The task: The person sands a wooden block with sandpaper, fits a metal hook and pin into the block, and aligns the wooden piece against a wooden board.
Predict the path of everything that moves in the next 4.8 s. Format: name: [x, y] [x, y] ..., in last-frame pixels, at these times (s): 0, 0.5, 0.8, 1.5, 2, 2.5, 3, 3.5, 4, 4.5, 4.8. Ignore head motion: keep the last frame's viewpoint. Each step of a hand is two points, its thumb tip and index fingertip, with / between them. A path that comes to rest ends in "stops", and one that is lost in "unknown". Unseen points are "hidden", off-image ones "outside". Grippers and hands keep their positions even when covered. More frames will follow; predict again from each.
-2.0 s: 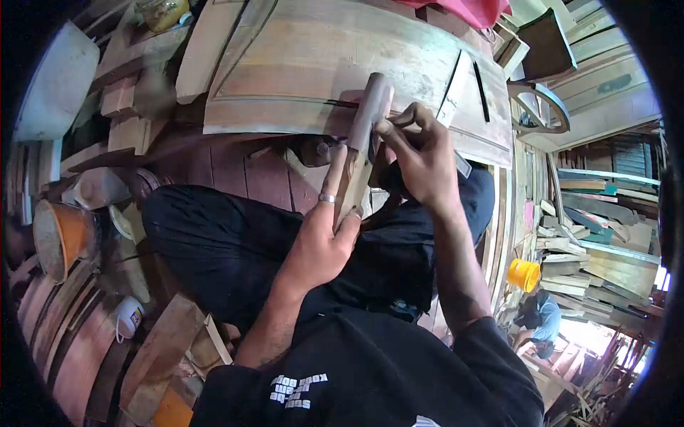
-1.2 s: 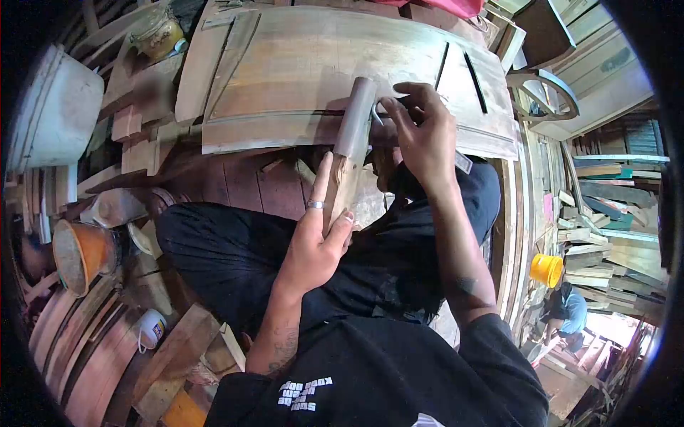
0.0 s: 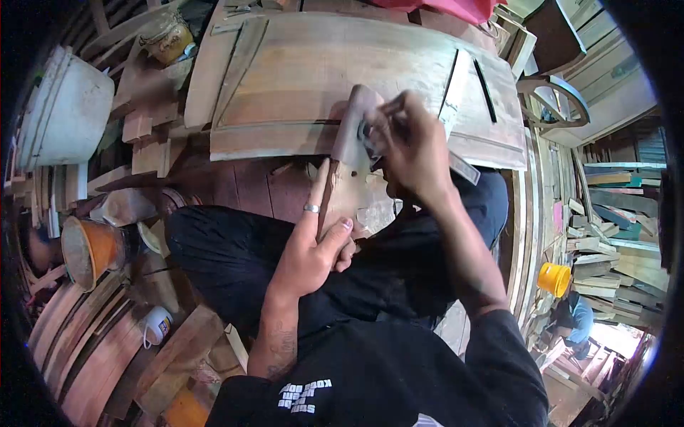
wooden block wrapped with sandpaper: [348, 165] [348, 167] [347, 166] [351, 163] [349, 163] [352, 166] [346, 162] [340, 161] [339, 160] [338, 161] [329, 161]
curved metal hook: [366, 137] [364, 150] [361, 152] [372, 119] [365, 143] [366, 141] [366, 117] [365, 114] [353, 155] [368, 115] [361, 117]
left hand: [347, 220]/[324, 163] [352, 221]/[327, 161] [350, 224]/[329, 165] [358, 226]/[331, 167] [353, 223]/[325, 163] [361, 224]/[329, 165] [353, 225]/[321, 164] [345, 225]/[317, 164] [340, 219]/[312, 157] [338, 220]/[311, 160] [322, 218]/[300, 157]
right hand: [374, 111]/[389, 112] [373, 118]/[388, 115] [371, 128]/[383, 125] [381, 101]/[398, 102] [375, 116]/[387, 119] [374, 114]/[394, 118] [375, 98]/[388, 103] [368, 101]/[384, 108] [352, 131]/[366, 122] [357, 113]/[379, 107] [361, 107]/[389, 94]

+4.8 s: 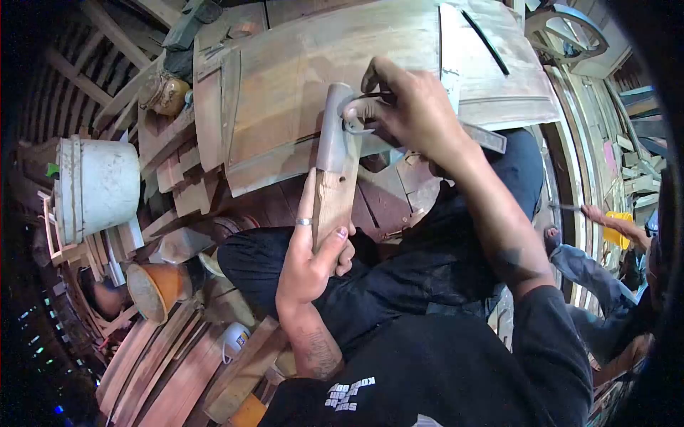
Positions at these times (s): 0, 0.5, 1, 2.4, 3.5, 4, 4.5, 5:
wooden block wrapped with sandpaper: [337, 171] [336, 172] [335, 172] [335, 172] [337, 176] [346, 144] [351, 134] [370, 122]
curved metal hook: [352, 118] [353, 120] [356, 120] [355, 115] [351, 122] [402, 50] [388, 65] [350, 101]
left hand: [342, 230]/[309, 174] [344, 229]/[313, 175] [342, 229]/[310, 174] [343, 231]/[311, 172] [344, 228]/[313, 174] [348, 178]/[324, 141] [344, 168]/[323, 134] [361, 120]/[341, 90]
right hand: [347, 108]/[372, 84] [357, 110]/[379, 95] [353, 115]/[374, 103] [362, 103]/[376, 95] [357, 113]/[370, 104] [429, 52]/[410, 56] [407, 88]/[406, 64] [389, 133]/[376, 106]

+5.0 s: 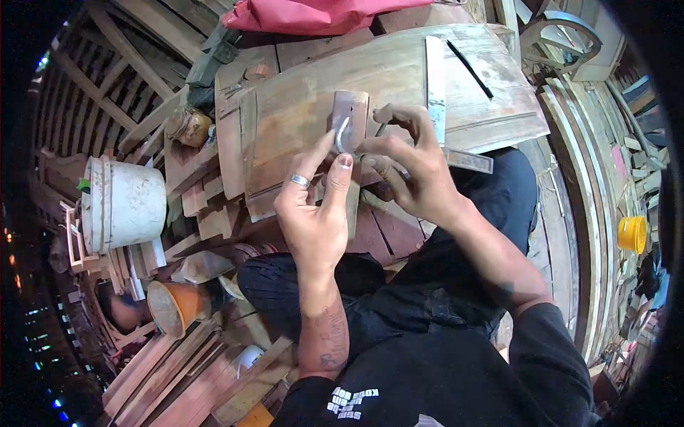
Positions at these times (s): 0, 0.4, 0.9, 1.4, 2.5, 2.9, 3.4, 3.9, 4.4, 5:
wooden block wrapped with sandpaper: [348, 158] [348, 158] [348, 158] [348, 158] [348, 158] [348, 158] [328, 174] [373, 174] [386, 185] [389, 187]
curved metal hook: [342, 141] [351, 156] [354, 179] [361, 185] [361, 162] [361, 177] [292, 161] [321, 173] [354, 162] [359, 161]
left hand: [349, 157]/[334, 132] [341, 163]/[338, 151] [358, 180]/[339, 137] [368, 190]/[344, 144] [339, 174]/[338, 177] [360, 195]/[360, 188] [291, 180]/[295, 175] [316, 181]/[322, 178] [350, 165]/[349, 164] [357, 170]/[354, 162]
right hand: [379, 165]/[363, 144] [374, 155]/[375, 119] [379, 147]/[365, 125] [381, 148]/[364, 128] [366, 174]/[371, 174] [366, 174]/[362, 168] [336, 216]/[351, 160] [410, 231]/[407, 196] [410, 220]/[415, 181] [404, 231]/[407, 201]

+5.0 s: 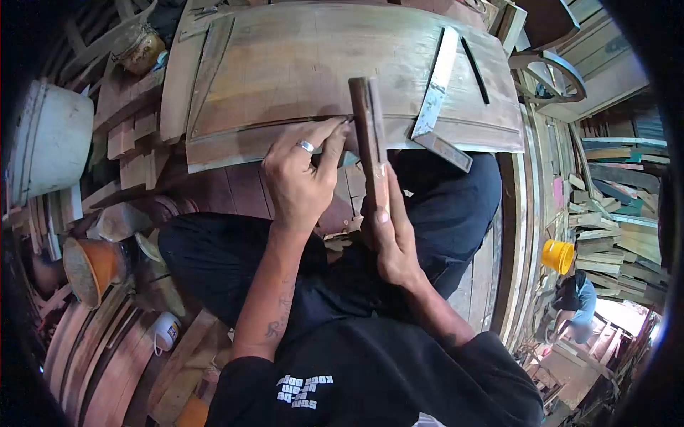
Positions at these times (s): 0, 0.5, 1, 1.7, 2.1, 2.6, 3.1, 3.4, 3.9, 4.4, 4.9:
wooden block wrapped with sandpaper: [373, 160] [373, 151] [374, 147] [373, 139] [370, 138] [376, 134] [378, 133] [376, 132] [376, 133] [376, 129] [382, 131]
right hand: [374, 211]/[375, 178] [378, 193]/[380, 159] [379, 193]/[384, 157] [381, 180]/[392, 141] [377, 190]/[382, 153] [387, 181]/[391, 144] [388, 175]/[393, 140] [385, 176]/[392, 141] [386, 178]/[390, 143] [387, 175]/[388, 138] [394, 179]/[395, 141]

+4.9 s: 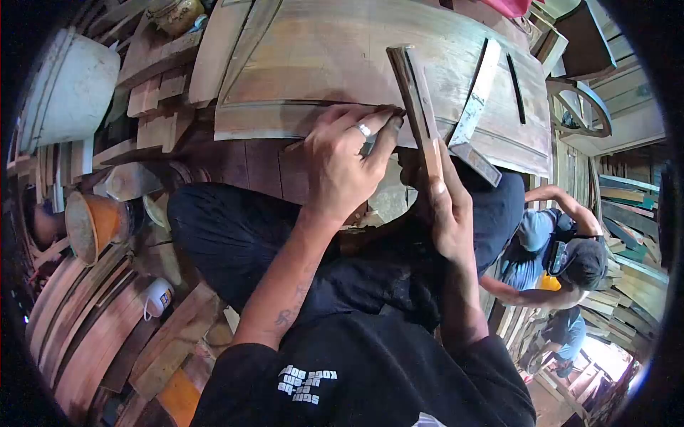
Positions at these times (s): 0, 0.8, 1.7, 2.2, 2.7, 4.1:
wooden block wrapped with sandpaper: [424, 130] [422, 126] [411, 125] [411, 128] [411, 125] [408, 145]
curved metal hook: [399, 112] [400, 113] [392, 107] [390, 109] [389, 110] [311, 80]
left hand: [392, 126]/[389, 116] [393, 127]/[392, 119] [386, 118]/[379, 114] [385, 118]/[380, 111] [385, 115]/[381, 110] [283, 78]/[285, 50]
right hand: [428, 180]/[432, 143] [424, 173]/[428, 137] [413, 172]/[418, 137] [417, 174]/[417, 138] [416, 175]/[418, 137] [416, 189]/[404, 164]

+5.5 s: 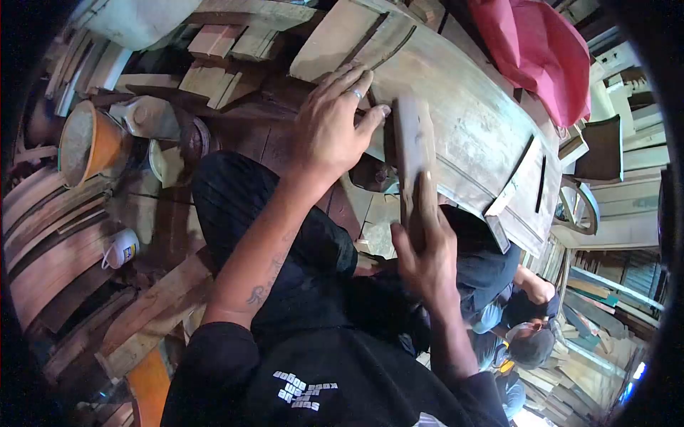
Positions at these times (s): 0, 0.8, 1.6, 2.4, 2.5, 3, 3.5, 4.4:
wooden block wrapped with sandpaper: [416, 171] [421, 177] [422, 179] [419, 165] [415, 140] [428, 171] [417, 144] [423, 169]
right hand: [397, 224]/[428, 168] [406, 232]/[432, 174] [411, 241]/[433, 183] [404, 220]/[432, 161] [403, 195]/[429, 135] [416, 224]/[439, 162] [411, 201]/[432, 138] [404, 221]/[438, 161]

